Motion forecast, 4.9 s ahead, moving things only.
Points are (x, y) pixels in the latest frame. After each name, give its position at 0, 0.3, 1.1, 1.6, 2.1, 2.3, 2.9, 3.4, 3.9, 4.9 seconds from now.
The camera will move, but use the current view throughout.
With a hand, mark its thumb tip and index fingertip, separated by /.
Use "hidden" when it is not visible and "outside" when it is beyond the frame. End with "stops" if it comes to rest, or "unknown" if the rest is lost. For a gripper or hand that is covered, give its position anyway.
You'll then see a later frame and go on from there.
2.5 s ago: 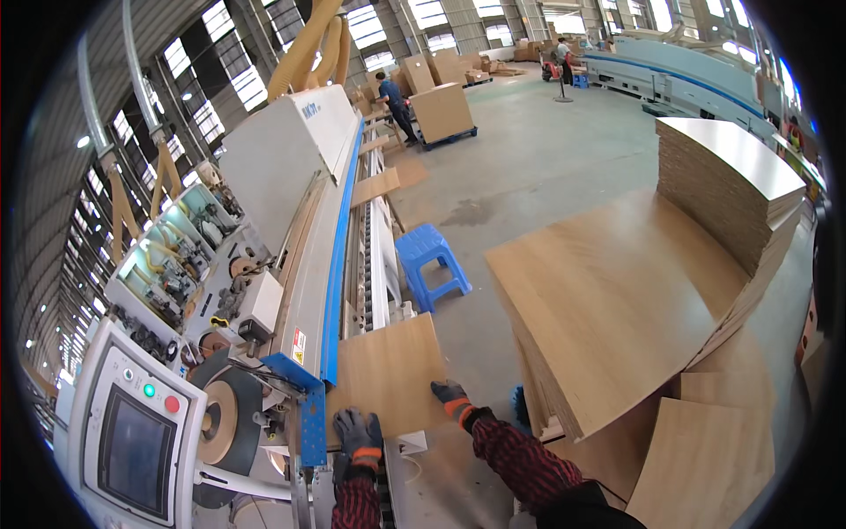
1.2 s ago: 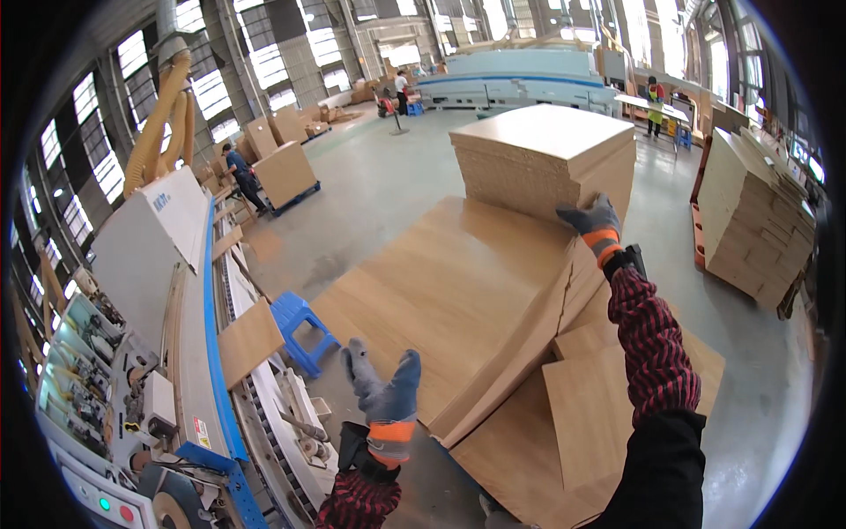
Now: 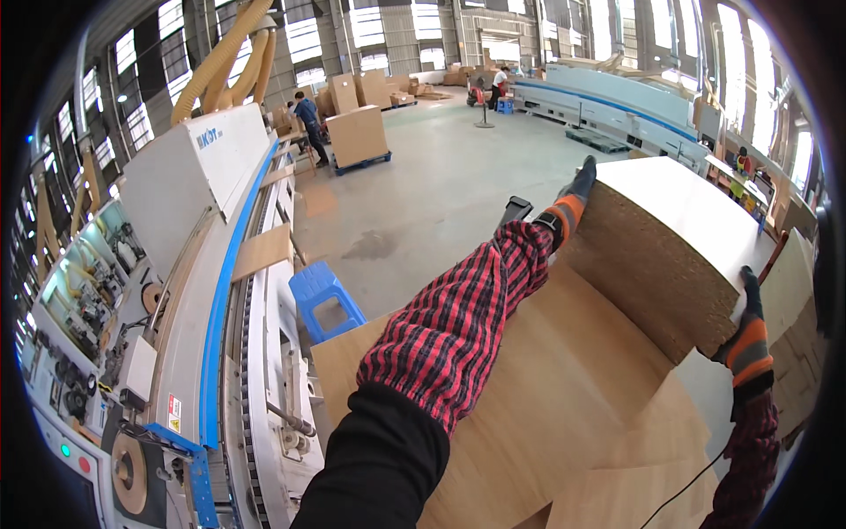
bundle of wood-grain panels: (671, 231) (677, 223) (580, 423) (428, 467) (441, 449) stops
wood-grain panel: hidden hidden hidden hidden (444, 426) (468, 455) outside hidden outside (230, 455)
left hand: (594, 157)/(596, 175) (603, 170)/(604, 187) (384, 336)/(415, 338) (295, 300)/(330, 304) (354, 492)/(314, 438) outside/(312, 473) outside/(201, 528) outside outside (339, 507)/(285, 428)
right hand: (743, 270)/(713, 279) (755, 275)/(731, 272) outside/(643, 514) outside (709, 348)/(726, 333) (680, 330)/(689, 318) (677, 485)/(662, 477) outside outside (336, 483)/(338, 468)

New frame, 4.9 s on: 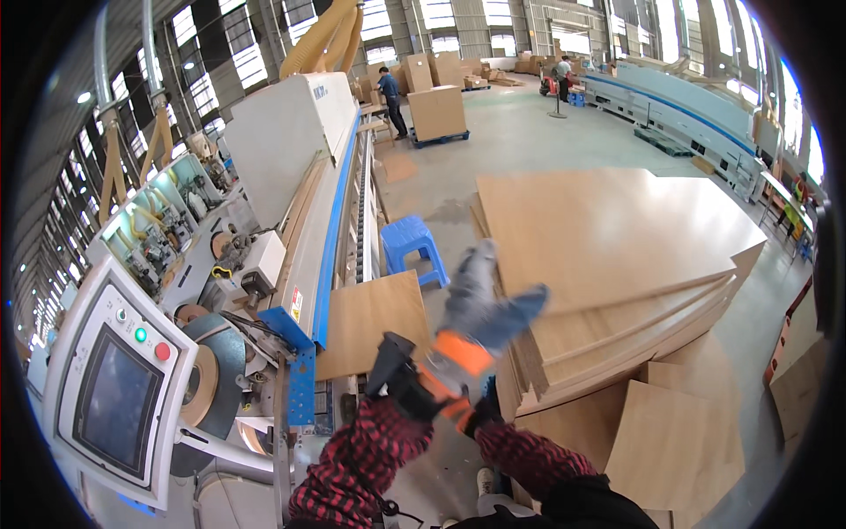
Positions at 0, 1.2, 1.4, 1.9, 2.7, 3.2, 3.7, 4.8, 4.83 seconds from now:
wood-grain panel: (374, 324) (343, 171) stops
wood-grain panel: (601, 235) (394, 514) (388, 500) (360, 451) (376, 347) (357, 162) stops
wood-grain panel: hidden (595, 252) (595, 252) (595, 252) (595, 252) (595, 252) (595, 252) (384, 503) (377, 505)
left hand: (540, 290)/(500, 241) outside outside (399, 495)/(377, 487) (375, 384)/(353, 375) (415, 472)/(385, 458) (445, 426)/(418, 403) outside/(355, 514) outside/(355, 520)
right hand: (444, 378)/(446, 365) (537, 475)/(521, 465) (504, 469)/(492, 468) (453, 436)/(447, 437) (468, 380)/(463, 373) (534, 456)/(544, 448) (587, 435)/(588, 423) (610, 454)/(599, 443) (592, 460)/(581, 449)

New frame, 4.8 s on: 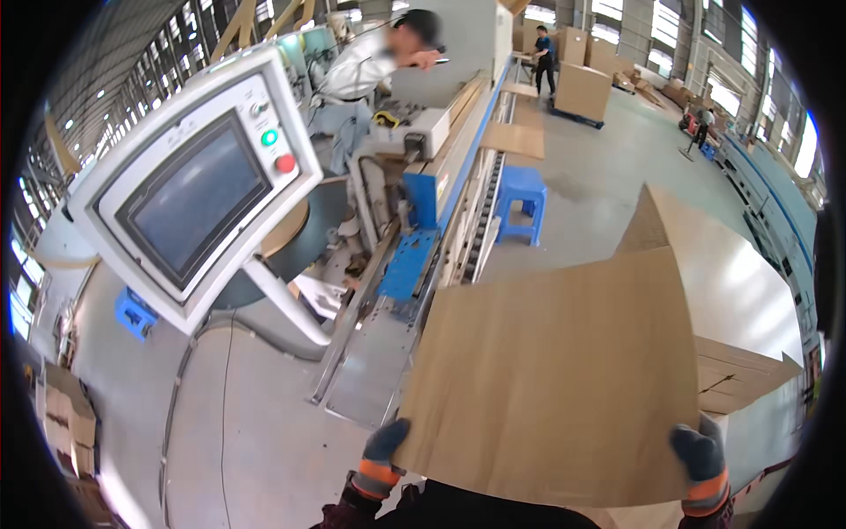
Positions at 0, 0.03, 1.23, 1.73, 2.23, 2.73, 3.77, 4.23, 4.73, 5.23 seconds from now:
wood-grain panel: (555, 384) (540, 386) (474, 267) (533, 106) stops
wood-grain panel: (734, 278) (734, 278) (734, 278) (734, 278) (719, 276) (486, 401) (493, 270) (508, 235) (515, 189) (515, 189)
wood-grain panel: hidden hidden hidden hidden hidden (713, 276) (713, 276) (720, 269) (684, 280) (506, 384)
left hand: (402, 424)/(412, 409) (396, 430)/(405, 415) (691, 322)/(666, 279) (685, 318)/(668, 269) (636, 297)/(634, 306) (372, 476)/(399, 465) (570, 308)/(564, 292) (681, 311)/(658, 286) (631, 299)/(627, 302) (337, 448)/(354, 421)
right hand: (683, 425)/(674, 415) (668, 425)/(659, 415) (517, 328)/(517, 323) (535, 354)/(537, 343) (709, 406)/(691, 378) (694, 407)/(686, 385) (517, 347)/(515, 340) (525, 293)/(521, 289) (562, 363)/(570, 350) (667, 414)/(653, 405)

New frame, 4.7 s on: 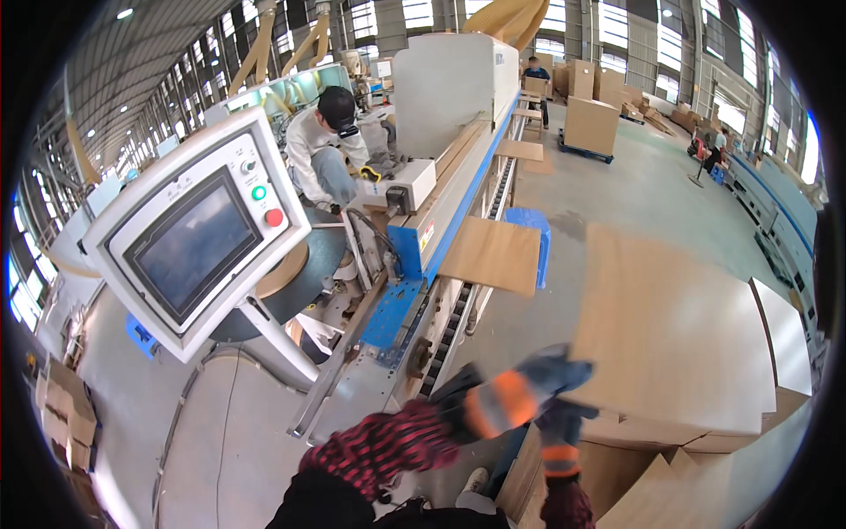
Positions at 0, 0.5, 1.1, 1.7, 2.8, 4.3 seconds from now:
wood-grain panel: (668, 331) (408, 454) (384, 424) (442, 343) (510, 147) (510, 147)
wood-grain panel: hidden (706, 322) (706, 322) (695, 326) (699, 321) (389, 429)
left hand: (591, 361)/(594, 360) (301, 476)/(323, 455) (333, 441)/(321, 427) (653, 423)/(640, 352) (644, 350)/(628, 329) (339, 452)/(326, 453)
right hand: (545, 413)/(555, 400) (641, 473)/(626, 463) (496, 441)/(492, 434) (513, 370)/(509, 367) (776, 375)/(782, 377) (532, 475)/(534, 481)

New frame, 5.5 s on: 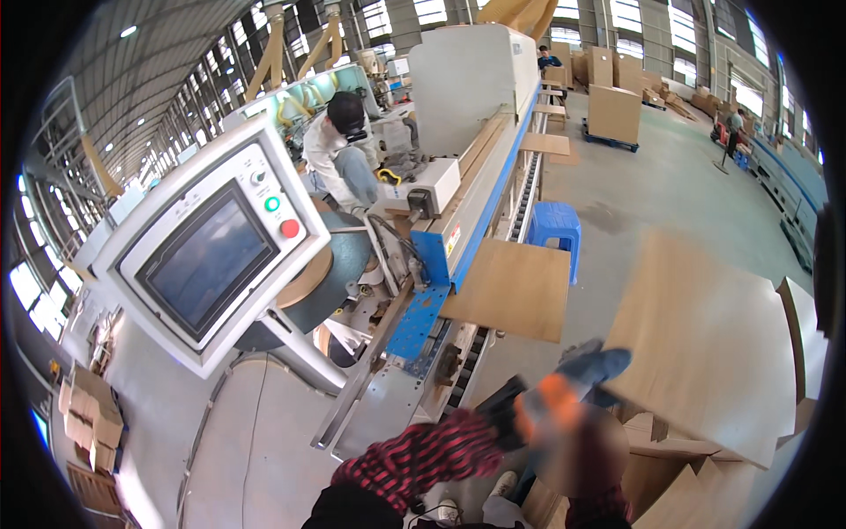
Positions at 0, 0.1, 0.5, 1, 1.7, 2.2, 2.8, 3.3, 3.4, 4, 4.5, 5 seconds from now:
wood-grain panel: (701, 346) (669, 360) (436, 504) (400, 482) (467, 346) (506, 300) (497, 268) stops
wood-grain panel: hidden hidden (732, 346) (732, 346) (732, 346) (725, 342) (728, 340) (627, 396) (574, 426) (455, 464) (449, 398) (491, 330)
left hand: (623, 352)/(627, 344) (563, 397)/(574, 377) (358, 485)/(377, 462) (352, 485)/(356, 476) (641, 406)/(626, 349) (683, 434)/(677, 356) (679, 373)/(661, 380) (482, 438)/(512, 406) (412, 460)/(447, 427) (353, 487)/(361, 476) (449, 448)/(450, 435) (675, 402)/(658, 427)
right hand: (576, 380)/(576, 373) (594, 410)/(596, 402) (633, 492)/(632, 478) (550, 487)/(545, 477) (539, 396)/(536, 390) (555, 323)/(560, 321) (578, 439)/(580, 429) (640, 499)/(678, 483) (637, 511)/(670, 487) (572, 491)/(561, 485) (528, 428)/(524, 421) (540, 347)/(538, 347)

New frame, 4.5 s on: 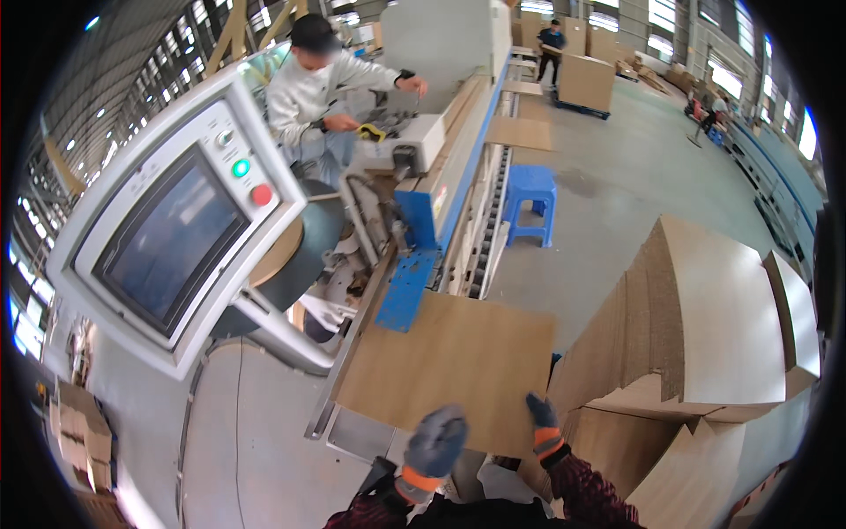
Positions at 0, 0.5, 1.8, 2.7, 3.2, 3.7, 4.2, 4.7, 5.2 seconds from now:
wood-grain panel: (449, 370) (485, 293) (532, 104) stops
wood-grain panel: (724, 307) (724, 307) (453, 469) (512, 302) (515, 253) (534, 202) stops
wood-grain panel: hidden hidden (727, 301) (727, 301) (734, 295) (685, 339) (552, 428) (444, 411) (474, 344)
left hand: (458, 425)/(457, 412) (683, 364)/(666, 389) (370, 481)/(375, 470) (684, 399)/(672, 339) (695, 353)/(678, 329) (615, 388)/(617, 385) (387, 489)/(402, 464) (388, 462)/(368, 442) (446, 389)/(434, 362)
right hand: (530, 396)/(524, 389) (529, 311)/(526, 310) (613, 435)/(604, 423) (536, 342)/(530, 338) (537, 286)/(538, 283) (577, 413)/(586, 394) (657, 470)/(656, 457) (533, 449)/(525, 437) (531, 374)/(528, 367)

